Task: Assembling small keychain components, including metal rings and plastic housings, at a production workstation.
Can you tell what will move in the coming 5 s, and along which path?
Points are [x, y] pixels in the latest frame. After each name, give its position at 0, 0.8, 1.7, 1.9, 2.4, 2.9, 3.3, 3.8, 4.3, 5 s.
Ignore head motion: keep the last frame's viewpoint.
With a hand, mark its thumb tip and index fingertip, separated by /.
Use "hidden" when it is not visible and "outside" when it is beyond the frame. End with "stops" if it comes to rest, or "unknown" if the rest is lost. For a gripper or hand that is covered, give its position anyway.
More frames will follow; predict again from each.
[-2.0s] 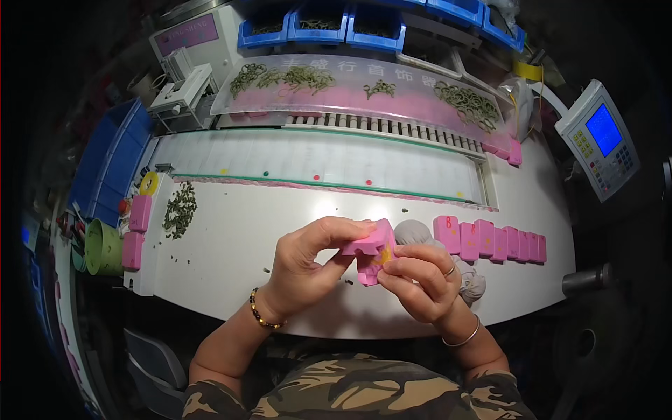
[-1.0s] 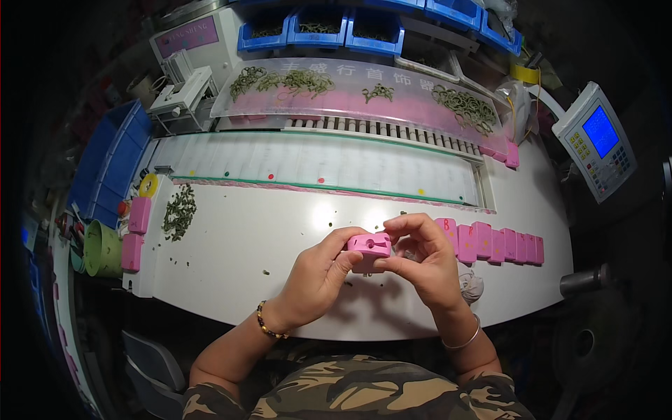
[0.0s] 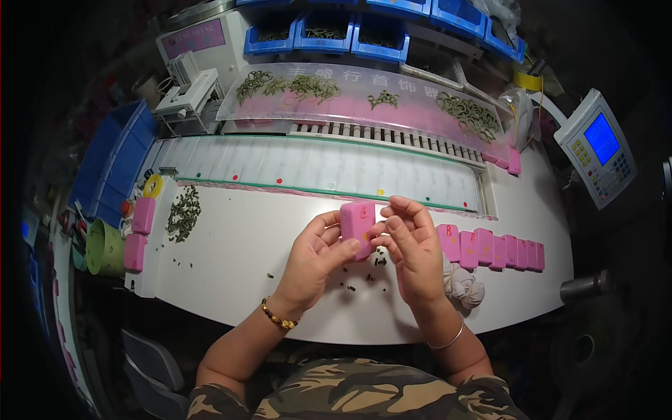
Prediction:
pink rubber mold marked 6: [358, 229] [282, 157] [236, 139] [236, 139] [236, 139] [236, 139] [236, 139] [236, 139] [236, 139] hidden
grey knotted cloth pouch: [454, 279] [454, 279] [529, 252] [546, 270] [522, 275] [460, 259] [474, 288] stops
pink rubber mold marked 8: [449, 241] [449, 241] [449, 241] [449, 241] [405, 235] [226, 211] stops
pink rubber mold marked 8: [469, 250] [469, 250] [469, 250] [469, 250] [428, 243] [361, 235] [306, 227] [247, 218] stops
pink rubber mold: [484, 246] [484, 246] [484, 246] [484, 246] [448, 240] [388, 231] [334, 223] [272, 212] stops
pink rubber mold: [498, 252] [498, 252] [498, 252] [498, 252] [465, 248] [298, 220] stops
pink rubber mold: [510, 250] [510, 250] [510, 250] [510, 250] [482, 246] [326, 218] stops
pink rubber mold marked 4: [522, 254] [522, 254] [522, 254] [522, 254] [496, 250] [353, 222] stops
pink rubber mold marked 4: [531, 255] [531, 255] [531, 255] [531, 255] [509, 250] [382, 227] stops
pink rubber mold marked 4: [540, 256] [540, 256] hidden hidden [518, 252] [417, 229] stops
pink rubber mold: [514, 161] [514, 161] [514, 161] [514, 161] [514, 161] [514, 161] [514, 161] [508, 153] [502, 139] [522, 176]
left hand: [354, 238]/[353, 215] [280, 163]/[265, 150] [426, 279]/[425, 230] [432, 268]/[424, 219] [274, 241]/[256, 196] [314, 222]/[304, 178] [422, 180]/[425, 149] [476, 135]/[483, 127] [474, 131]/[483, 123] [486, 199]/[482, 173]
right hand: [387, 222]/[391, 199] [421, 253]/[430, 235] [526, 232]/[544, 212] [551, 245]/[566, 238] [518, 256]/[519, 250] [442, 249]/[441, 234] [499, 203]/[512, 189] [490, 160]/[510, 145] [490, 137]/[504, 132] [508, 169]/[526, 171]

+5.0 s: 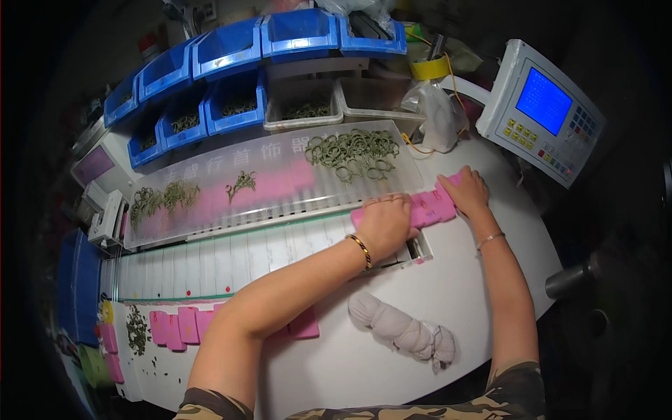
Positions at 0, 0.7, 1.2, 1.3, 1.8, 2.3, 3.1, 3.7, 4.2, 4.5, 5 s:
pink rubber mold marked 4: [299, 328] [299, 328] [304, 323] [302, 329] [312, 407] [310, 416] [278, 407] [250, 398] [269, 410] [266, 394] outside
pink rubber mold with blue dot: [362, 219] [385, 266] [404, 306] stops
pink rubber mold: hidden [464, 287] [449, 297] stops
pink rubber mold: [417, 211] [482, 283] [467, 292] stops
pink rubber mold: [430, 207] [459, 252] [481, 290] stops
pink rubber mold: [444, 203] hidden hidden hidden [484, 291] stops
pink rubber mold: [455, 187] [497, 271] [498, 278] [498, 280] [499, 288] stops
green wax ring: hidden hidden hidden hidden hidden hidden hidden [259, 375] [276, 391] [278, 395] [280, 372]
left hand: [415, 233]/[402, 204] [459, 308]/[450, 270] [320, 329]/[315, 290] [320, 333]/[315, 291] [331, 414]/[316, 402] [315, 402]/[327, 405] [309, 410]/[288, 363] [233, 353]/[260, 352] [268, 364]/[285, 372] [247, 347]/[263, 351] [287, 382]/[297, 377]
right hand: [440, 180]/[464, 172] [491, 247]/[508, 235] [496, 244]/[508, 228] [484, 247]/[499, 224] [331, 391]/[320, 355] [306, 413]/[303, 373] [303, 399]/[291, 375] outside/[274, 414] [291, 389]/[276, 385] [294, 398]/[290, 393] [302, 389]/[300, 394]

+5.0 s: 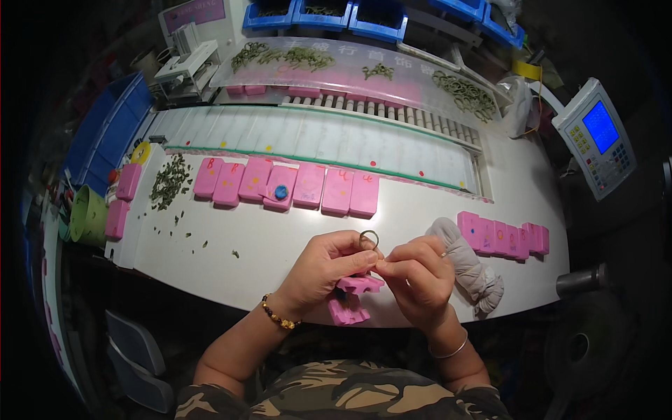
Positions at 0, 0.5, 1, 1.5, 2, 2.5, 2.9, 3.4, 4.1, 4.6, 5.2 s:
pink rubber mold marked 4: [352, 296] [354, 275] [353, 298] [345, 304] [354, 292] [360, 275] [356, 269] [355, 268] [356, 271] [352, 270] [319, 268]
green wax ring: [369, 240] [366, 253] [376, 250] [379, 244] [375, 231] [380, 230] [378, 231] [376, 231] [376, 235] [383, 241] [368, 243]
left hand: [374, 253]/[380, 254] [353, 256]/[366, 245] [372, 267]/[370, 265] [366, 259]/[377, 268] [368, 250]/[367, 252] [369, 248]/[366, 248] [361, 245]/[357, 246] [360, 244]/[355, 243] [359, 248]/[355, 245] [356, 247]/[354, 246] [348, 242]/[343, 237]
right hand: [382, 269]/[388, 268] [390, 246]/[391, 231] [379, 256]/[375, 234] [389, 242]/[377, 226] [391, 240]/[379, 231] [383, 243]/[379, 232] [387, 241]/[386, 220] [385, 242]/[384, 223] [378, 253]/[393, 224] [385, 245]/[390, 229] [410, 241]/[414, 229]

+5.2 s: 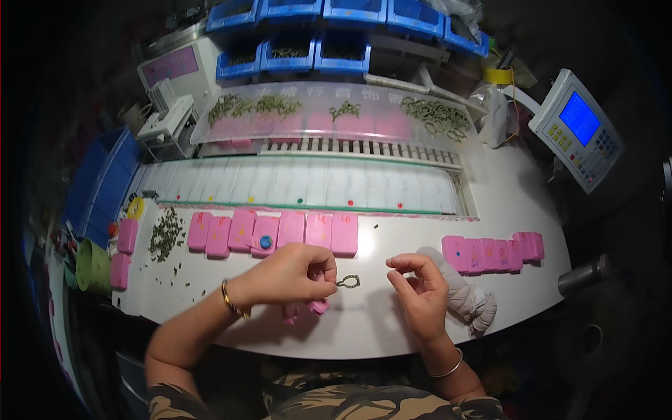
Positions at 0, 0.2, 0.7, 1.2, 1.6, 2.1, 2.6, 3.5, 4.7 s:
grey knotted cloth pouch: [460, 293] [460, 293] [460, 293] [460, 293] [451, 283] [401, 302] [379, 306] [418, 293] [418, 293]
pink rubber mold marked 4: [307, 309] [326, 157] [369, 268] [338, 274] [337, 288] [334, 311] [292, 284] [227, 270] [316, 274]
pink and blue mold insert: [266, 241] [266, 241] [266, 241] [266, 241] [266, 241] [266, 241] [266, 241] hidden [366, 270]
left hand: [331, 282]/[326, 278] [348, 125]/[348, 127] [380, 224]/[383, 233] [318, 229]/[362, 253] [327, 239]/[359, 266] [330, 257]/[356, 269] [251, 245]/[301, 239] [206, 255]/[212, 238] [332, 302]/[307, 245]
right hand: [391, 274]/[394, 263] [399, 273]/[402, 262] [368, 293]/[360, 272] [350, 311]/[332, 295] [433, 286]/[431, 250] [378, 306]/[353, 276] [359, 323]/[325, 295] [271, 251]/[263, 228] [375, 262]/[372, 258]

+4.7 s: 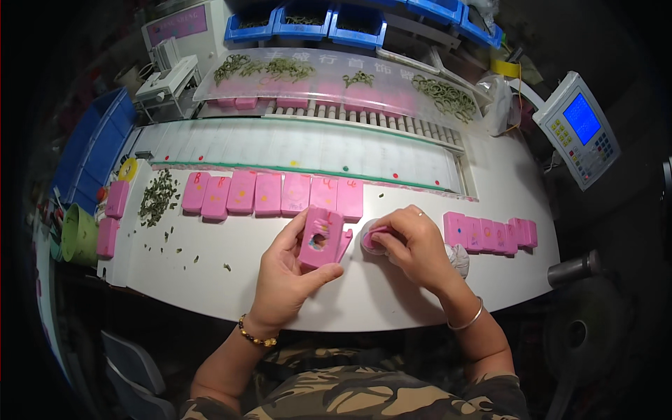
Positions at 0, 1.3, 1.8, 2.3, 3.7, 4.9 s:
pink rubber mold marked 4: [323, 239] [348, 259] [351, 250] [329, 264] [358, 278] [346, 270]
pink and blue mold insert: [374, 238] hidden hidden [333, 240] [353, 267] hidden
left hand: [341, 269]/[315, 209] [350, 269]/[343, 233] [348, 258]/[330, 229] [312, 231]/[347, 234] [338, 261]/[349, 251] [334, 264]/[335, 249]
right hand: [381, 232]/[379, 227] [353, 249]/[359, 246] [355, 243]/[361, 241] [382, 228]/[372, 218] [364, 275]/[366, 254] [364, 262]/[364, 245]

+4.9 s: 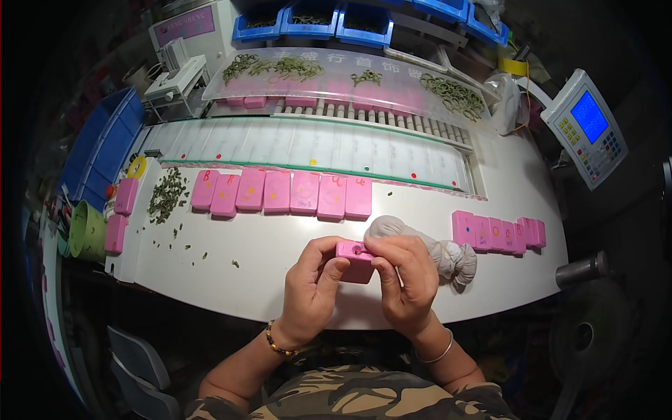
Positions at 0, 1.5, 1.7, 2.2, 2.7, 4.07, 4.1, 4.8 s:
pink rubber mold marked 4: [358, 197] [358, 197] [358, 197] [358, 197] [358, 197] [364, 251] [369, 256] [383, 279]
pink rubber mold marked 4: [355, 260] [272, 124] [282, 115] stops
left hand: [342, 260]/[344, 245] [271, 137]/[256, 128] [304, 162]/[292, 168] [302, 172]/[289, 187] [303, 172]/[290, 187] [366, 281]/[374, 205] [366, 292]/[377, 218] [366, 279]/[375, 294]
right hand: [373, 259]/[373, 241] [518, 190]/[526, 173] [545, 174]/[556, 163] [560, 160]/[567, 154] [565, 161]/[571, 156] [395, 237]/[365, 218] [387, 238]/[352, 222] [354, 303]/[360, 231]

